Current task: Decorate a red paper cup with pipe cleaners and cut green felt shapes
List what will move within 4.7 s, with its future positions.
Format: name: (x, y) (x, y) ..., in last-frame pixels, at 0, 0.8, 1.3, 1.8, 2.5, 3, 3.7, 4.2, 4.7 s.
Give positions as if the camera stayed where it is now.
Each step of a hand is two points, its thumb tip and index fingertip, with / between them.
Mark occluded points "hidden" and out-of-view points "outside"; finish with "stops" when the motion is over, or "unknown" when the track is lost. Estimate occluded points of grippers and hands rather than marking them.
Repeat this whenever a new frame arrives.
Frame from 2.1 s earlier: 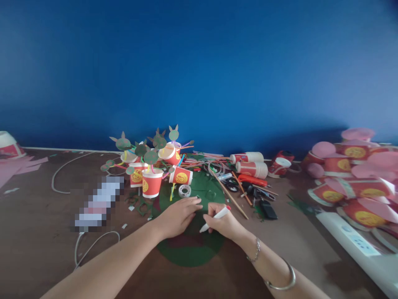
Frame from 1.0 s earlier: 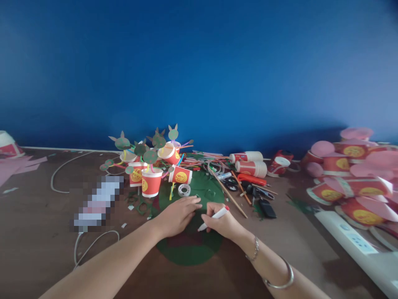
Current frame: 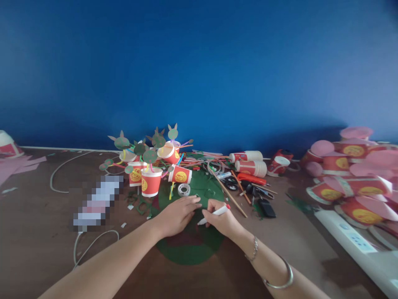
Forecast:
white marker with red end: (214, 215) (214, 216) (213, 218) (220, 208) (217, 214) stops
right hand: (204, 212)/(211, 218) (203, 213)/(210, 218) (203, 215)/(210, 219) (208, 204)/(216, 210) (207, 212)/(216, 216) stops

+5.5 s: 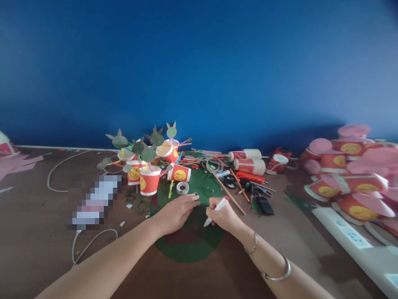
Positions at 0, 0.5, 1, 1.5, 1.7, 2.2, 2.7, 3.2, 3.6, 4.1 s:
white marker with red end: (216, 212) (216, 211) (216, 212) (216, 212) (216, 213) (212, 216) (212, 217) (226, 198) (222, 204) (218, 210)
right hand: (208, 209)/(215, 213) (208, 210)/(215, 213) (208, 211)/(215, 214) (207, 211)/(215, 214) (207, 211)/(214, 214) (200, 214)/(209, 218) (200, 215)/(209, 219) (216, 190)/(220, 199) (210, 198)/(218, 205) (208, 208)/(216, 212)

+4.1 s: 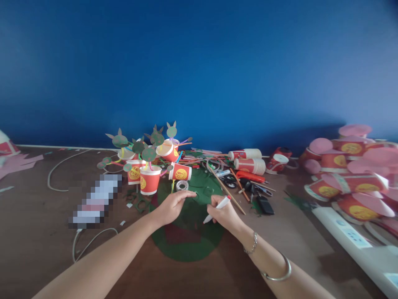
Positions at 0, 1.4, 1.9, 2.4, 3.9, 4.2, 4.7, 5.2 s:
white marker with red end: (218, 209) (216, 211) (216, 211) (222, 201) (211, 215) (210, 216) (210, 218) (212, 215)
right hand: (208, 207)/(216, 211) (208, 209)/(215, 212) (208, 210)/(216, 212) (212, 193)/(217, 202) (200, 212)/(205, 218) (198, 214)/(204, 219) (201, 217)/(205, 221) (202, 212)/(207, 217)

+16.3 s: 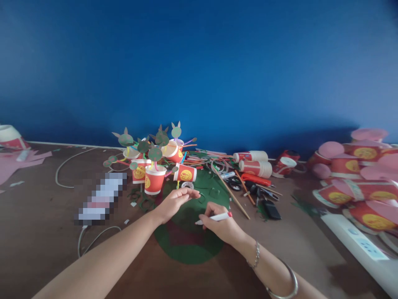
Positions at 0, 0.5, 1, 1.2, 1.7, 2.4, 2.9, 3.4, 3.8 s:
left hand: (191, 195)/(198, 195) (193, 195)/(199, 195) (196, 199)/(185, 203) (195, 197)/(191, 210) stops

